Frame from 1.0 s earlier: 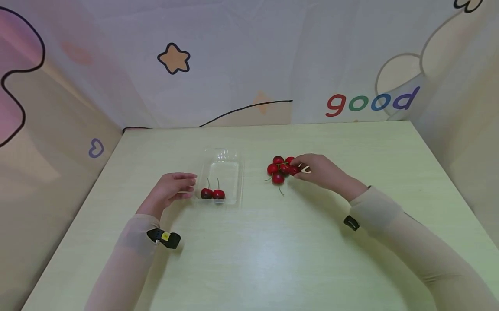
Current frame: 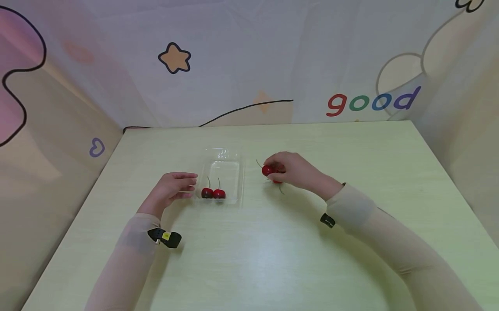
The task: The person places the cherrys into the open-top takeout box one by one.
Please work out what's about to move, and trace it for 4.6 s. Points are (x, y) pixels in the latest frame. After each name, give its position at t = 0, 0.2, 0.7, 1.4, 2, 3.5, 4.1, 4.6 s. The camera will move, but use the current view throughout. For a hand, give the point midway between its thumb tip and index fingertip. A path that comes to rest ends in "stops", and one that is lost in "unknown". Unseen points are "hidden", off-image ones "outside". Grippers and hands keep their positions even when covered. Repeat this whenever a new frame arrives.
red cherry: (267, 171) (261, 172) (249, 172) (235, 176) (229, 181) (228, 191) (229, 193) (232, 194)
right hand: (268, 171) (263, 172) (250, 173) (237, 178) (231, 182) (237, 190) (235, 191) (233, 194)

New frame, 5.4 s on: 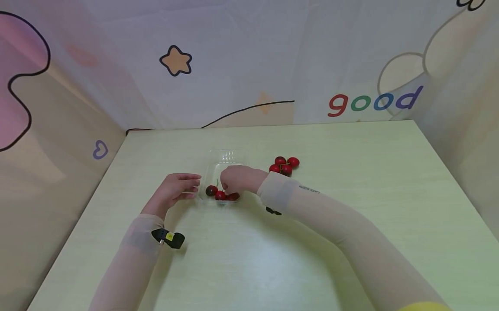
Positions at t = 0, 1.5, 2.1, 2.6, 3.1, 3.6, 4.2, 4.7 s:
right hand: (233, 191) (257, 179) (275, 177) (280, 179) (280, 177) (279, 179) stops

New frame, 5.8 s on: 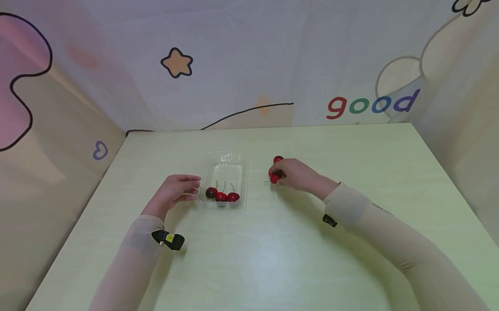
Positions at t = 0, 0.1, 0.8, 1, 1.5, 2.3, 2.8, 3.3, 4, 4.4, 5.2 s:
red cherry: (275, 178) (274, 176) (255, 165) (247, 163) (234, 163) (220, 169) (216, 170) (214, 174) stops
right hand: (275, 178) (274, 177) (256, 166) (250, 164) (236, 165) (224, 172) (220, 171) (218, 176) stops

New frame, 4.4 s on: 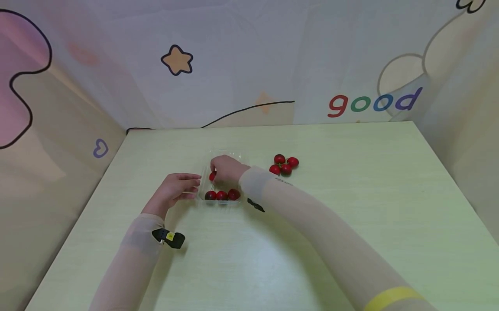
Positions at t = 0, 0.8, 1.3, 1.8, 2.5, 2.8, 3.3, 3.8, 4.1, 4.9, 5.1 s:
right hand: (218, 177) (218, 176) (217, 169) (222, 157) (252, 158) (265, 163) (273, 167) (273, 168) (274, 170) stops

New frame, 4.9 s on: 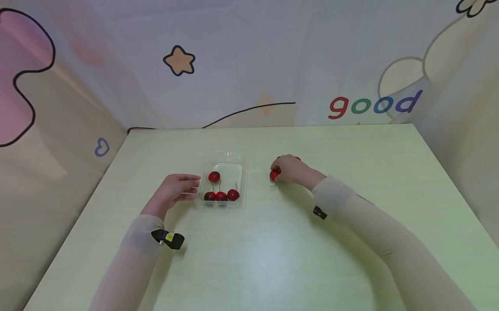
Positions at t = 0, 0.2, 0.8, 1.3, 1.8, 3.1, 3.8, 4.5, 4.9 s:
red cherry: (275, 175) (274, 175) (268, 165) (260, 159) (248, 157) (227, 171) (226, 176) stops
right hand: (274, 173) (273, 173) (268, 166) (261, 160) (250, 158) (231, 170) (230, 176) stops

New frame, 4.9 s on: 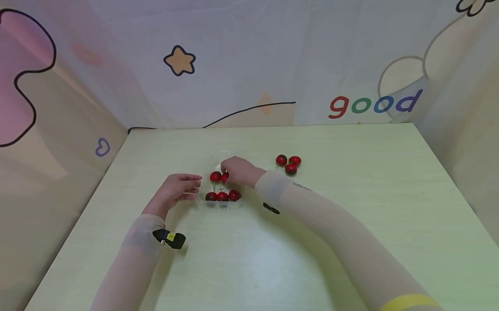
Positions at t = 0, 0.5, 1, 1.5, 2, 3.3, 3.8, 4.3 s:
right hand: (230, 177) (230, 176) (230, 174) (238, 162) (262, 156) (296, 153) (295, 155) (294, 157)

